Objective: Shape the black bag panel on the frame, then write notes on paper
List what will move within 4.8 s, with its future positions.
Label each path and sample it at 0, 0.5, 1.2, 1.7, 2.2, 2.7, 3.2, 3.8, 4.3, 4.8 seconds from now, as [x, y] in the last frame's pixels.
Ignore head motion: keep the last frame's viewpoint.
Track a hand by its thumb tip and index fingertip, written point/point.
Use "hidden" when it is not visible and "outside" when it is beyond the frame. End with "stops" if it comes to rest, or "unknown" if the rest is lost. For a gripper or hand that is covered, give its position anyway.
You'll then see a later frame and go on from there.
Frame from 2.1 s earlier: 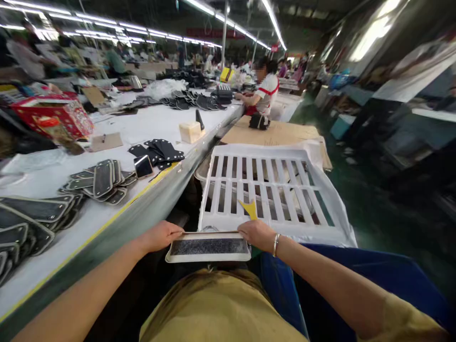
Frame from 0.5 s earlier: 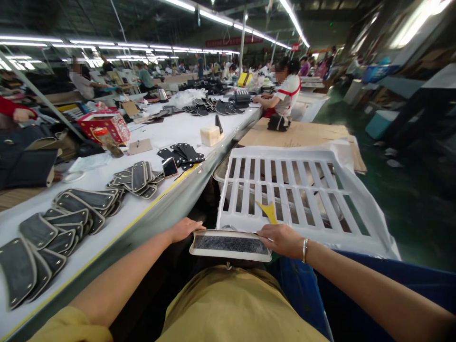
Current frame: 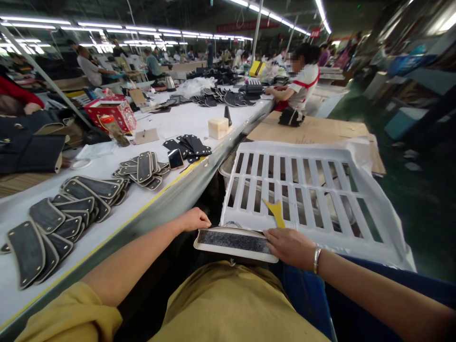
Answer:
left hand: [210, 226]/[211, 226] [220, 225]/[228, 227] [240, 229]/[245, 231] [239, 232]/[248, 230] [239, 230]/[246, 228] [232, 225]/[235, 224] [230, 226]/[235, 225] [221, 222]/[225, 223] [215, 222]/[221, 222] [207, 217]/[214, 220]
right hand: [268, 244]/[263, 234] [268, 226]/[263, 233] [261, 230]/[259, 230] [261, 232]/[252, 229] [253, 232]/[244, 228] [251, 231]/[241, 227] [241, 229]/[233, 226] [234, 227]/[228, 227] [226, 226]/[221, 226] [218, 225]/[212, 225]

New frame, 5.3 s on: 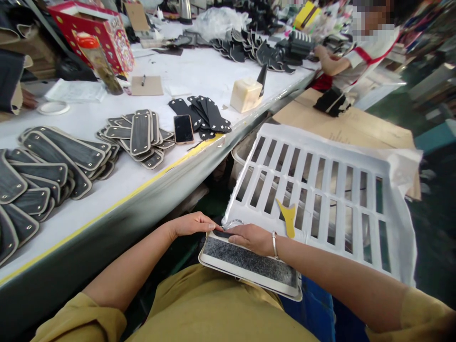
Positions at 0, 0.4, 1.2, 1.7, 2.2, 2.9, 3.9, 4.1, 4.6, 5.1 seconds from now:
black bag with grey, cream-edged panel: [249, 261] [249, 262] [256, 264] [254, 271] [255, 267] [255, 268] [254, 267] [255, 269] [255, 273] [255, 269]
left hand: [216, 228]/[222, 231] [214, 229]/[221, 230] [238, 252]/[244, 234] [247, 277]/[260, 252] [232, 265]/[235, 239] [277, 298]/[276, 295] [272, 287]/[271, 291] [271, 287]/[270, 289] [260, 292]/[269, 284] [244, 279]/[241, 287]
right hand: [227, 238]/[222, 235] [214, 236]/[214, 234] [301, 245]/[287, 236] [264, 277]/[258, 256] [300, 289]/[292, 260] [303, 305]/[297, 303] [299, 297]/[310, 276] [302, 300]/[320, 280] [268, 317]/[269, 292] [261, 311]/[267, 288]

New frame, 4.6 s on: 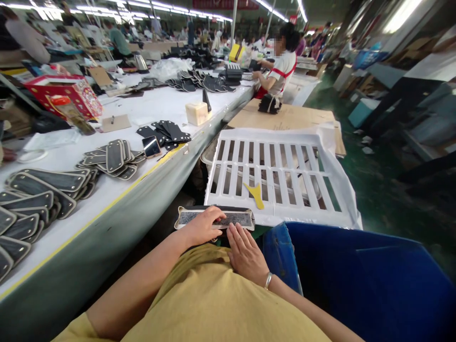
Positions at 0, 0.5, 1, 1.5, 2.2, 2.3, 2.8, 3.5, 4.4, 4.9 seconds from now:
left hand: [218, 228]/[223, 222] [207, 225]/[205, 230] [204, 223]/[204, 228] [186, 226]/[185, 230] [181, 225]/[182, 222] [177, 224]/[179, 225] [175, 223]/[173, 226] [181, 221]/[176, 204] [187, 218]/[182, 206] [188, 218]/[181, 203]
right hand: [231, 248]/[227, 229] [227, 247]/[226, 228] [210, 246]/[210, 224] [207, 244]/[207, 222] [194, 240]/[194, 218] [194, 238]/[193, 217] [185, 229]/[180, 214] [207, 241]/[212, 210] [257, 197]/[261, 192] [255, 191]/[257, 188]

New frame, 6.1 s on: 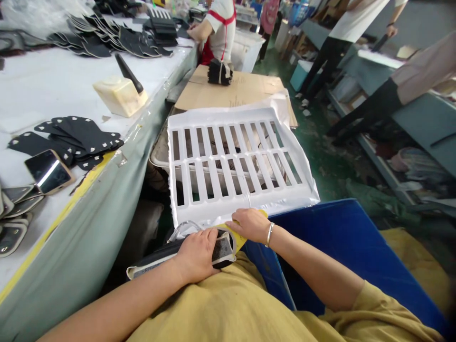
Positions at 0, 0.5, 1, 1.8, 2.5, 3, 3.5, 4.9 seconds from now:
black bag with grey, cream-edged panel: [182, 261] [179, 261] [178, 266] [179, 264] [181, 266] [184, 267] [190, 266] [186, 273]
yellow plastic scraper tool: [237, 234] [234, 230] [235, 229] [235, 235] [238, 253] [261, 243] [258, 257] [250, 268]
left hand: [220, 265]/[218, 237] [217, 225]/[227, 237] [217, 221]/[215, 236] [220, 220]/[220, 235] [219, 230]/[229, 233] [224, 236]/[230, 235] [224, 235]/[230, 233] [224, 264]/[232, 232]
right hand: [227, 222]/[237, 224] [222, 215]/[231, 223] [219, 217]/[228, 223] [222, 220]/[229, 228] [232, 233]/[242, 247] [259, 230]/[258, 250] [256, 250]/[254, 252] [246, 271]/[247, 270]

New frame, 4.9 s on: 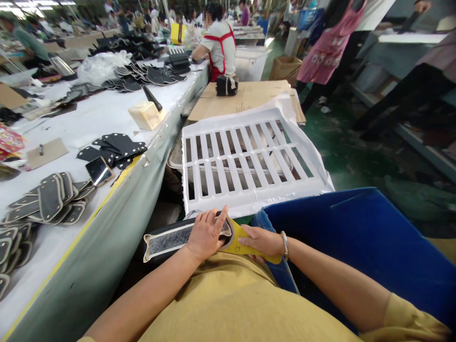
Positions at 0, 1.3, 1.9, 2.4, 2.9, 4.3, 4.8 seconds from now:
yellow plastic scraper tool: [246, 242] [243, 240] [242, 236] [237, 230] [263, 203] [241, 207] [240, 208]
left hand: [222, 237]/[226, 207] [229, 253]/[226, 213] [229, 249]/[225, 211] [227, 243]/[224, 210] [225, 239]/[216, 211] stops
right hand: [238, 239]/[241, 241] [234, 236]/[232, 236] [232, 232]/[231, 232] [225, 227]/[226, 225] [250, 205]/[251, 205] [227, 206]/[227, 214] [227, 203]/[228, 211]

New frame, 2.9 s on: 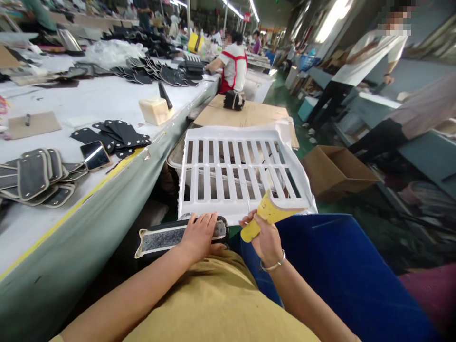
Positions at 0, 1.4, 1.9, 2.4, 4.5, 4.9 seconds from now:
yellow plastic scraper tool: [267, 213] [248, 214] [245, 215] [237, 209] [144, 215] [150, 217]
right hand: [255, 213]/[255, 214] [235, 211]/[232, 219] [235, 208]/[232, 216] [228, 207]/[225, 213] [121, 231]/[139, 223] [126, 226]/[143, 222]

